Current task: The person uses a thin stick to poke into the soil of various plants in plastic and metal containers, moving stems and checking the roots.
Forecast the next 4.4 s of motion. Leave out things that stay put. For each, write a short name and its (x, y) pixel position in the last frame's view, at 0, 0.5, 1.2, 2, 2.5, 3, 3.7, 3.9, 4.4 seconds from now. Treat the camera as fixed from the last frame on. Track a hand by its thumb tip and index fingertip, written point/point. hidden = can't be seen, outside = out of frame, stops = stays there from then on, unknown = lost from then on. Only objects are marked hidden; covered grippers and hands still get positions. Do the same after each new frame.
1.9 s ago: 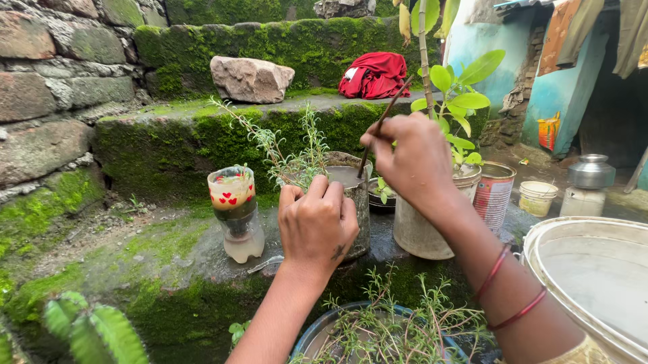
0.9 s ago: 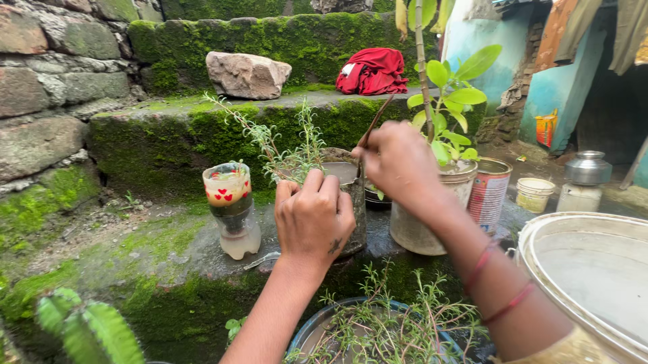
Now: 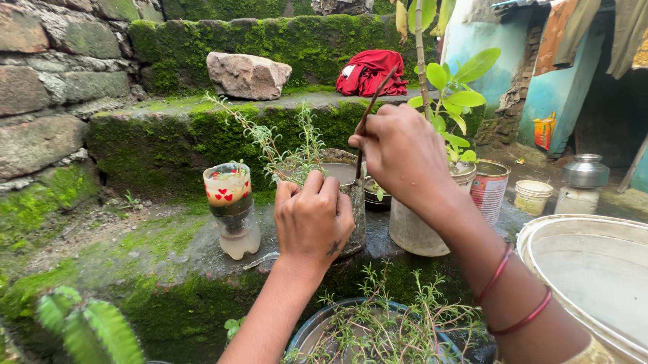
thin brown stick: (362, 126) (363, 132) (371, 124) (372, 127) (352, 134) (359, 136) (361, 129) (359, 138) (372, 115)
right hand: (357, 139)/(367, 142) (353, 141)/(361, 141) (363, 133)/(361, 132) (368, 128)/(366, 130) (346, 147)/(356, 148) (352, 143)/(359, 146) (350, 140)/(352, 136) (349, 144)/(350, 142) (365, 120)/(364, 113)

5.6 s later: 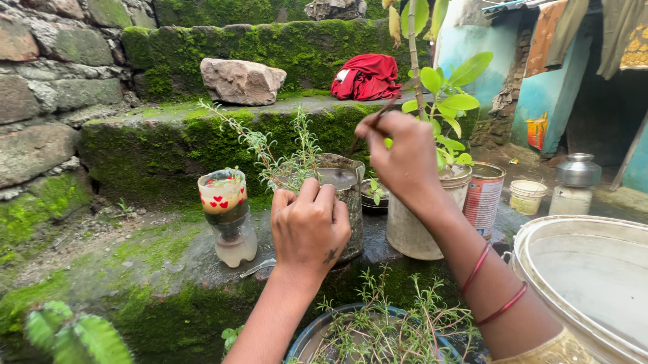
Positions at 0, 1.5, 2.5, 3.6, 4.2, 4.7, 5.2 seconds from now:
thin brown stick: (373, 122) (359, 141) (373, 129) (359, 131) (357, 142) (363, 131) (357, 140)
right hand: (366, 127)/(362, 125) (343, 150)/(347, 148) (360, 143)/(358, 140) (351, 140)/(350, 138) (348, 157)/(351, 157) (354, 142)/(355, 142) (345, 153)/(346, 153)

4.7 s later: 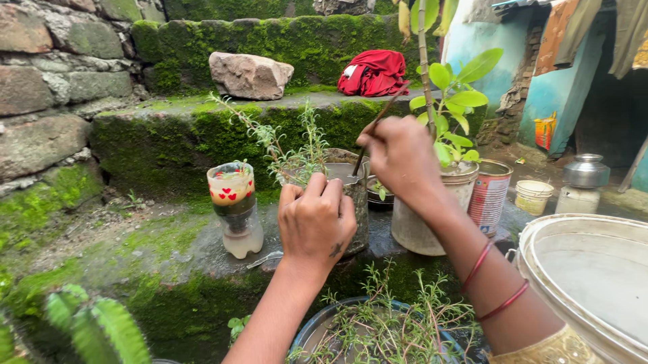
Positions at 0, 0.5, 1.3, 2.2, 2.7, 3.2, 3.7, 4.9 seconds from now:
right hand: (364, 138)/(365, 137) (354, 149)/(355, 148) (361, 131)/(361, 129) (367, 142)/(368, 142) (359, 151)/(361, 151) (366, 141)/(366, 142) (357, 153)/(359, 150) (363, 126)/(365, 130)

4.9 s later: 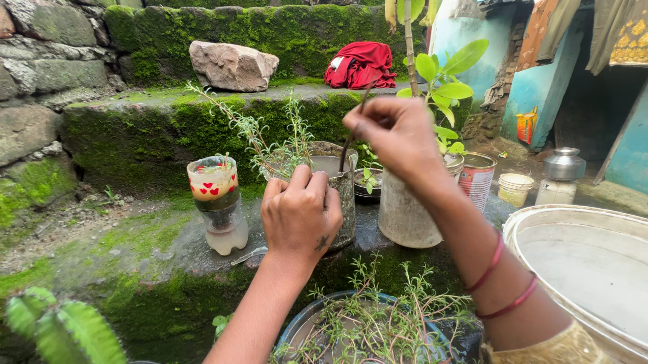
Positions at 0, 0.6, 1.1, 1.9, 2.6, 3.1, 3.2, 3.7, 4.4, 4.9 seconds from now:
thin brown stick: (354, 123) (355, 123) (363, 107) (367, 103) (370, 109) (356, 106) (347, 119) (360, 118) (356, 126) (357, 126)
right hand: (346, 119)/(348, 124) (344, 126)/(349, 131) (355, 102)/(361, 113) (381, 68)/(367, 70) (385, 80)/(369, 83) (360, 86)/(357, 80) (346, 98)/(337, 88) (362, 103)/(358, 97) (361, 112)/(353, 110) (361, 111)/(361, 102)

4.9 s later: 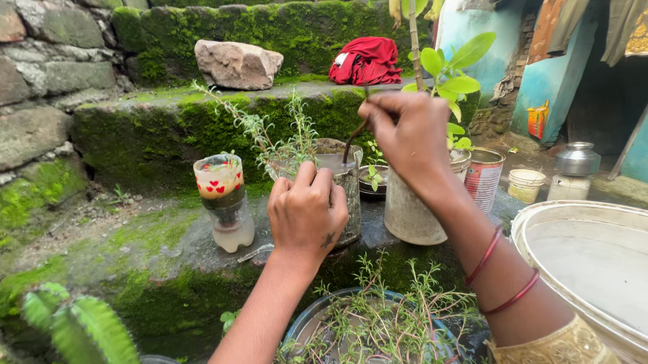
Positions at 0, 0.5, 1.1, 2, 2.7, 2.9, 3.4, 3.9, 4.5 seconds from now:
thin brown stick: (364, 122) (364, 120) (362, 116) (360, 128) (371, 108) (359, 119) (352, 113) (358, 129) (362, 122)
left hand: (333, 185)/(327, 191) (332, 185)/(326, 189) (332, 185)/(327, 189) (331, 182)/(328, 178) (332, 183)/(328, 184) (334, 181)/(329, 182) (333, 184)/(328, 185) stops
right hand: (368, 107)/(368, 98) (365, 107)/(363, 108) (368, 103)/(364, 106) (363, 117)/(362, 124) (369, 100)/(375, 113) (350, 115)/(362, 122) (349, 107)/(361, 112) (350, 126)/(362, 131) (354, 117)/(368, 122)

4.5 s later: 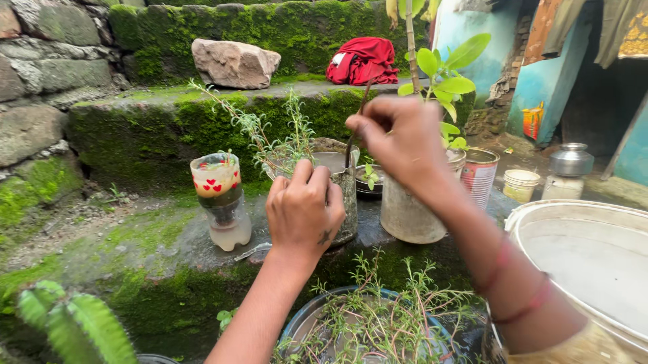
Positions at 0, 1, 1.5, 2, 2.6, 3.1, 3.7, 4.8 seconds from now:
thin brown stick: (357, 121) (345, 118) (344, 112) (341, 117) (346, 118) (351, 111) (352, 113) (353, 140)
right hand: (350, 117)/(363, 121) (334, 115)/(350, 118) (338, 116)/(354, 122) (333, 116)/(348, 121) (336, 118)/(348, 121) (348, 110)/(358, 116) (350, 108)/(359, 112) (356, 127)/(355, 136)

